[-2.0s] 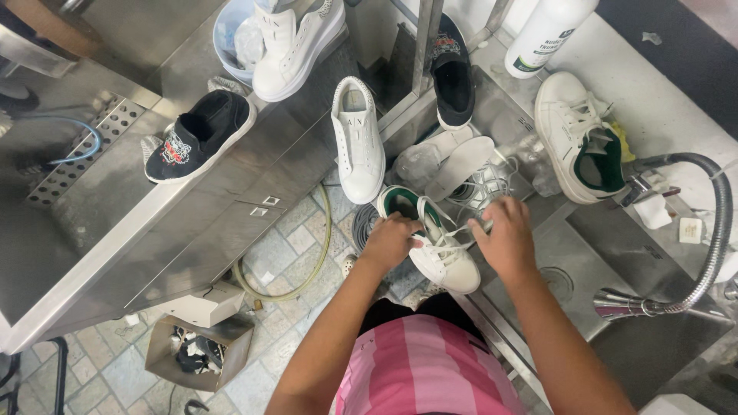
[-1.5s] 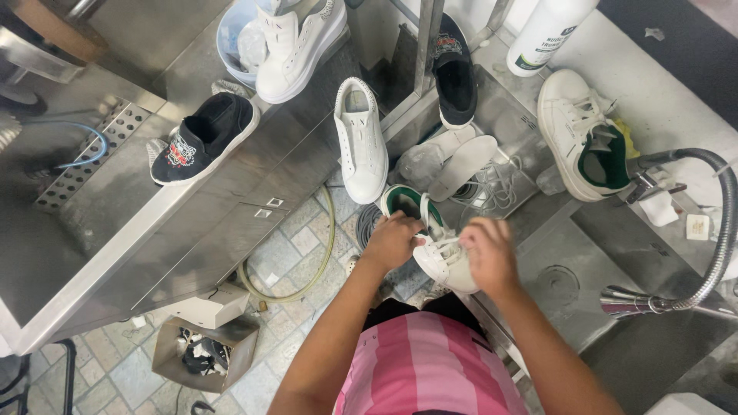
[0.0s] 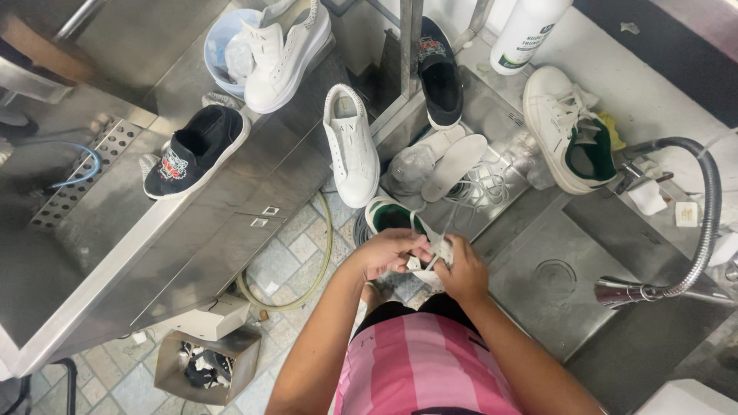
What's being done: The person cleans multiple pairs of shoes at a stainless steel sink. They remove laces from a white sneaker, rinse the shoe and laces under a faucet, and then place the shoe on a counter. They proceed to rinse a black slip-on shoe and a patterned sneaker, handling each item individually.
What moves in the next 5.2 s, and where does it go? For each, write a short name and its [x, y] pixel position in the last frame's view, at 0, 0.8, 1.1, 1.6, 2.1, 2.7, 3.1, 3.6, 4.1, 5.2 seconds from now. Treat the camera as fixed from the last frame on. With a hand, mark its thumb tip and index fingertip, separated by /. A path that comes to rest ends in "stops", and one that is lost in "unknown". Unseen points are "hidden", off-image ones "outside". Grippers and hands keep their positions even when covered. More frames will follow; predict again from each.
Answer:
white sneaker with green lining: [411, 234] [419, 238] [421, 239] [425, 237] [422, 234] [422, 236] [435, 246] [422, 239] [437, 246] [426, 246]
white shoelace: [429, 240] [403, 247] [382, 248] [379, 236] [431, 232] [433, 234] [445, 247] [445, 242] [459, 248] [445, 241]
left hand: [418, 241]/[421, 250] [371, 233]/[379, 249] [307, 223]/[326, 245] [315, 207]/[326, 217] [433, 252]/[426, 221] [438, 246]/[432, 224] [433, 262]/[436, 246] [440, 250]/[438, 242] [443, 267]/[441, 250] [438, 249]/[435, 242]
right hand: [440, 259]/[449, 237] [447, 255]/[451, 236] [448, 255]/[452, 234] [450, 254]/[453, 230] [440, 263]/[442, 257] [442, 263]/[442, 260] [483, 241]/[483, 237] [435, 267]/[439, 257] [481, 241]/[478, 236] [445, 255]/[450, 239]

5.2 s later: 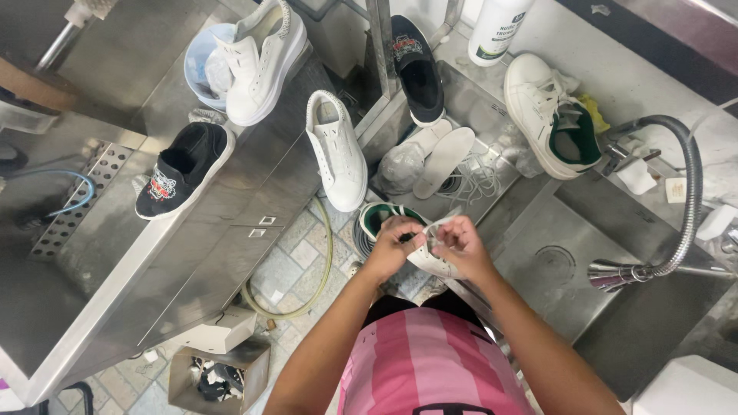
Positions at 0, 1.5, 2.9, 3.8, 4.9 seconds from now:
white sneaker with green lining: [415, 240] [414, 232] [428, 190] [465, 173] [456, 162]
white shoelace: [434, 233] [441, 238] [441, 216] [449, 213] [471, 194]
left hand: [427, 242]/[425, 235] [449, 256]/[442, 253] [427, 229]/[417, 226] [426, 204]/[411, 207] [472, 207]/[468, 191]
right hand: [435, 246]/[439, 230] [450, 267]/[451, 227] [454, 220]/[459, 190] [485, 208]/[495, 181] [481, 198]/[493, 168]

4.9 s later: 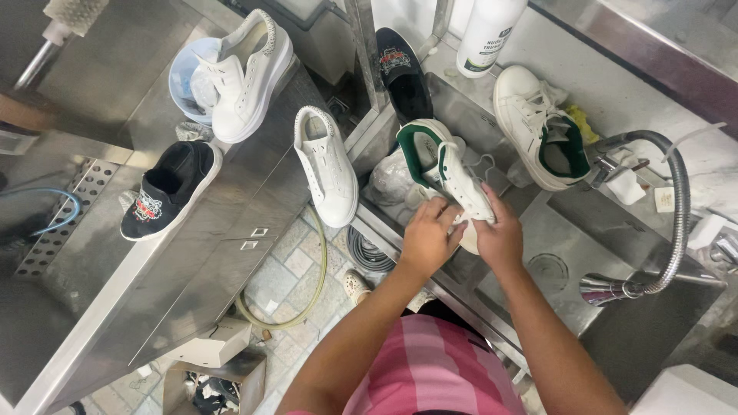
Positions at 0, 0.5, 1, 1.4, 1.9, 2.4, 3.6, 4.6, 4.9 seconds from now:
white sneaker with green lining: [447, 179] [452, 206] [436, 198] [449, 193] [464, 190] [440, 190] [449, 186] [462, 185] [449, 183]
white shoelace: [464, 212] [446, 188] [443, 210] [452, 231] [423, 253] [442, 213] [440, 202] [443, 244] [444, 213]
left hand: [465, 225]/[460, 209] [403, 166]/[395, 174] [462, 236]/[458, 232] [436, 290]/[420, 293] [349, 302]/[322, 308] [464, 233]/[460, 225] [462, 227]/[455, 216] [416, 256]/[408, 227] [437, 225]/[437, 210]
right hand: [474, 213]/[485, 183] [481, 226]/[486, 204] [469, 226]/[469, 198] [476, 217]/[482, 188] [489, 217]/[500, 190] [474, 229]/[479, 198] [473, 222]/[486, 197] [493, 221]/[498, 188] [481, 220]/[488, 189]

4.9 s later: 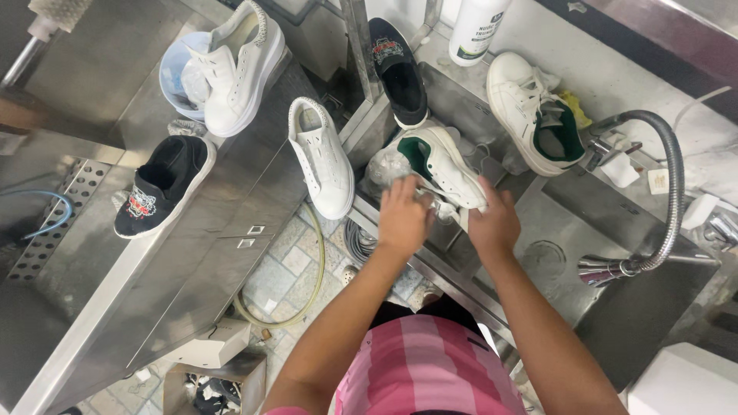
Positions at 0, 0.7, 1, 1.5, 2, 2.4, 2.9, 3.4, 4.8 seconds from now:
white sneaker with green lining: [443, 173] [465, 170] [465, 169] [444, 169] [455, 172] [450, 163] [463, 174] [467, 176] [473, 209]
white shoelace: [438, 202] [390, 175] [365, 183] [440, 194] [428, 197] [447, 200] [457, 203] [461, 226] hidden
left hand: [432, 213]/[431, 198] [305, 151]/[301, 160] [234, 154]/[234, 163] [452, 216]/[453, 200] [410, 187]/[407, 185] [438, 187]/[442, 188] [461, 207]/[451, 193] [447, 260]/[433, 261] [489, 238]/[474, 219]
right hand: [475, 209]/[481, 178] [494, 207]/[501, 177] [494, 209]/[501, 175] [477, 204]/[484, 174] [486, 210]/[493, 177] [478, 205]/[485, 171] [490, 210]/[502, 184] [490, 200]/[504, 179] [519, 245]/[521, 220]

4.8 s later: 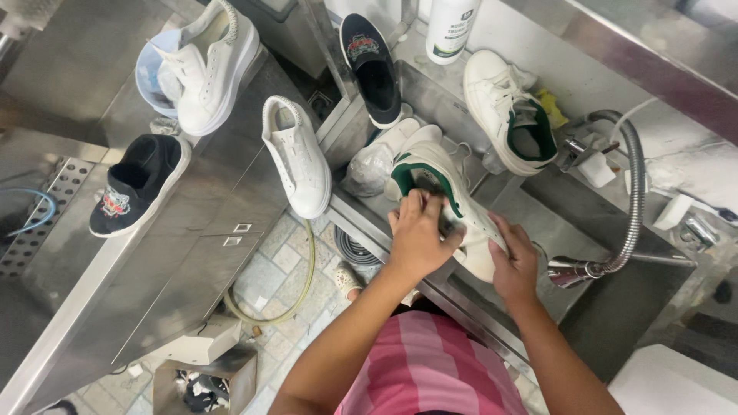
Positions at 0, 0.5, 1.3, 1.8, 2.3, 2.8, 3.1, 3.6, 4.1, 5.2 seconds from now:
white sneaker with green lining: [447, 205] [431, 214] [444, 247] [485, 252] [346, 230] [121, 290] [131, 276] [160, 255] [236, 255] [169, 243]
gray insole: hidden hidden [410, 224] [428, 157] stops
patterned knit sneaker with yellow sole: hidden [99, 213] [99, 213] [99, 213] [99, 213] [99, 213] [99, 213] [99, 213] [99, 213] [13, 325]
left hand: [461, 234]/[447, 215] [409, 231]/[421, 202] [397, 243]/[378, 239] [390, 209]/[382, 181] [282, 257]/[278, 227] [90, 317]/[101, 312] [96, 302]/[104, 298] [90, 283]/[94, 283] [110, 247]/[115, 241] [55, 337]/[49, 331]
right hand: [493, 241]/[496, 216] [467, 230]/[463, 221] [449, 252]/[457, 238] [496, 284]/[494, 277] [343, 275]/[346, 239] [351, 269]/[348, 258] [383, 280]/[384, 266] [359, 271]/[358, 258] [182, 278]/[187, 252] [100, 246]/[100, 225]

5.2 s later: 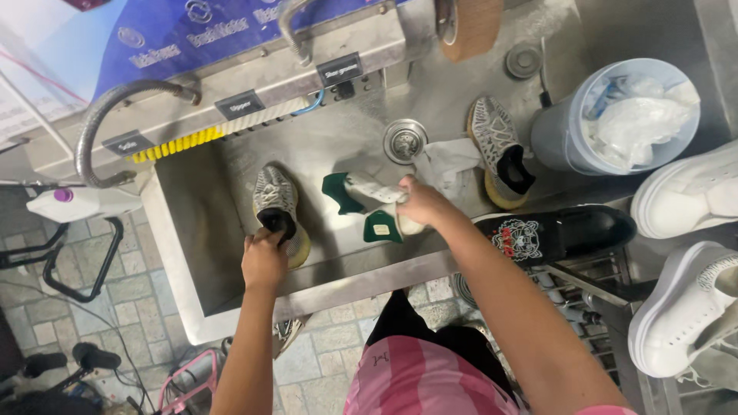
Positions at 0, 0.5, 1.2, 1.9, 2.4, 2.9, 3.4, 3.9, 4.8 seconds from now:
white sneaker with green lining: [375, 205] [395, 229] [395, 229] hidden hidden hidden hidden hidden hidden
patterned knit sneaker with yellow sole: [279, 211] [265, 224] [345, 317] outside outside outside outside outside outside
patterned knit sneaker with yellow sole: [498, 150] [477, 148] [613, 157] outside outside outside stops
left hand: [287, 244]/[284, 232] [276, 257]/[270, 245] [314, 363]/[318, 336] outside outside outside outside outside outside
right hand: [397, 210]/[404, 184] [481, 183]/[487, 172] [671, 161]/[718, 179] outside outside outside outside outside outside

